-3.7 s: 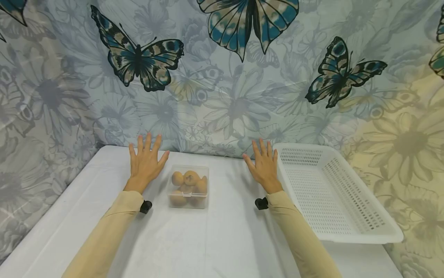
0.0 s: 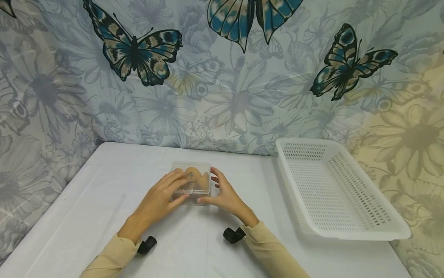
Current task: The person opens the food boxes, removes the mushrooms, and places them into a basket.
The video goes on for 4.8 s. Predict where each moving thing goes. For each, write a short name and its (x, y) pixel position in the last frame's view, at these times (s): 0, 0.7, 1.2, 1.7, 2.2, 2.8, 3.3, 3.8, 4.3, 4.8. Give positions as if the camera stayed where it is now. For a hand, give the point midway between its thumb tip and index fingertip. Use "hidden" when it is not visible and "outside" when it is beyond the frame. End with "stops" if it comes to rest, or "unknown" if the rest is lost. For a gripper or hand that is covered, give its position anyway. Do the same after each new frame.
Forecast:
left hand: (194, 189) (193, 190) (193, 191) (192, 191) (197, 188) (194, 182) (195, 181) (194, 173) (197, 169) (194, 172)
right hand: (210, 183) (209, 181) (209, 181) (209, 181) (209, 182) (208, 178) (208, 177) (209, 173) (209, 171) (209, 175)

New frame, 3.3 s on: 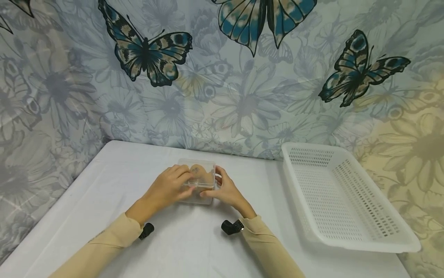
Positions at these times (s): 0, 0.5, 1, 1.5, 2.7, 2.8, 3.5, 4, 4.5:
clear plastic food box with hinged lid: (196, 183) (197, 181) (198, 179) (195, 182) (195, 188) (195, 188) (195, 191) stops
left hand: (200, 182) (199, 175) (203, 170) (199, 173) (179, 160) (179, 158) (180, 166) (184, 167) (185, 186)
right hand: (213, 178) (214, 175) (214, 173) (214, 177) (215, 189) stops

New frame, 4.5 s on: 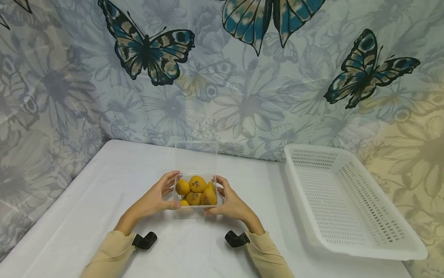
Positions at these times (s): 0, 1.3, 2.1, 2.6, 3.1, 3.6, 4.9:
yellow mushroom with thin stem: (210, 195) (209, 195) (212, 189) (221, 185) (240, 180) (264, 179) (318, 190)
right hand: (216, 193) (212, 196) (217, 190) (225, 186) (246, 181) (269, 180) (326, 191)

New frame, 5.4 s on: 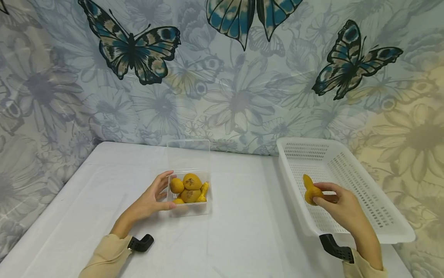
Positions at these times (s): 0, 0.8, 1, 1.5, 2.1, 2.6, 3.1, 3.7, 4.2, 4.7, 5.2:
yellow mushroom with thin stem: (312, 192) (310, 208) stops
right hand: (321, 193) (325, 206) (323, 205) (313, 205) (284, 203) (257, 192) (236, 181) (219, 178) (203, 180) (195, 183) (196, 181)

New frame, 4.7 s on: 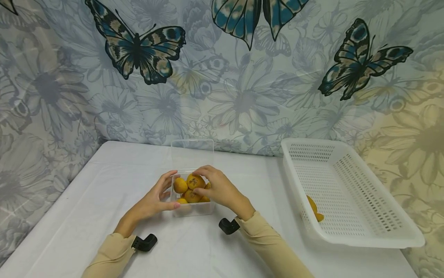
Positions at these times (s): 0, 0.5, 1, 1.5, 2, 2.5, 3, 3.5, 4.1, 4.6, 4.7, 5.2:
yellow mushroom with dark-marked cap: (196, 182) (198, 180) (204, 179) (221, 177) (245, 177) (277, 175) (305, 181) (325, 191) (331, 204) (326, 221) stops
right hand: (199, 183) (200, 181) (207, 180) (226, 177) (251, 177) (284, 175) (313, 183) (333, 195) (338, 205) (328, 201) (327, 201) (307, 200)

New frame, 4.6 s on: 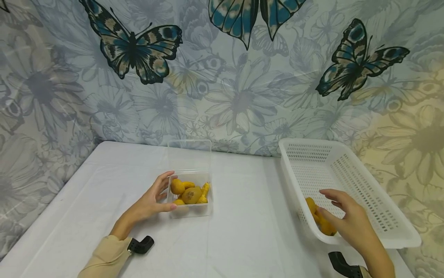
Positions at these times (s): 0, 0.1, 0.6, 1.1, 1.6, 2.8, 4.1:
right hand: (326, 201) (324, 202) (305, 201) (270, 199) (233, 195) (187, 189) (183, 183)

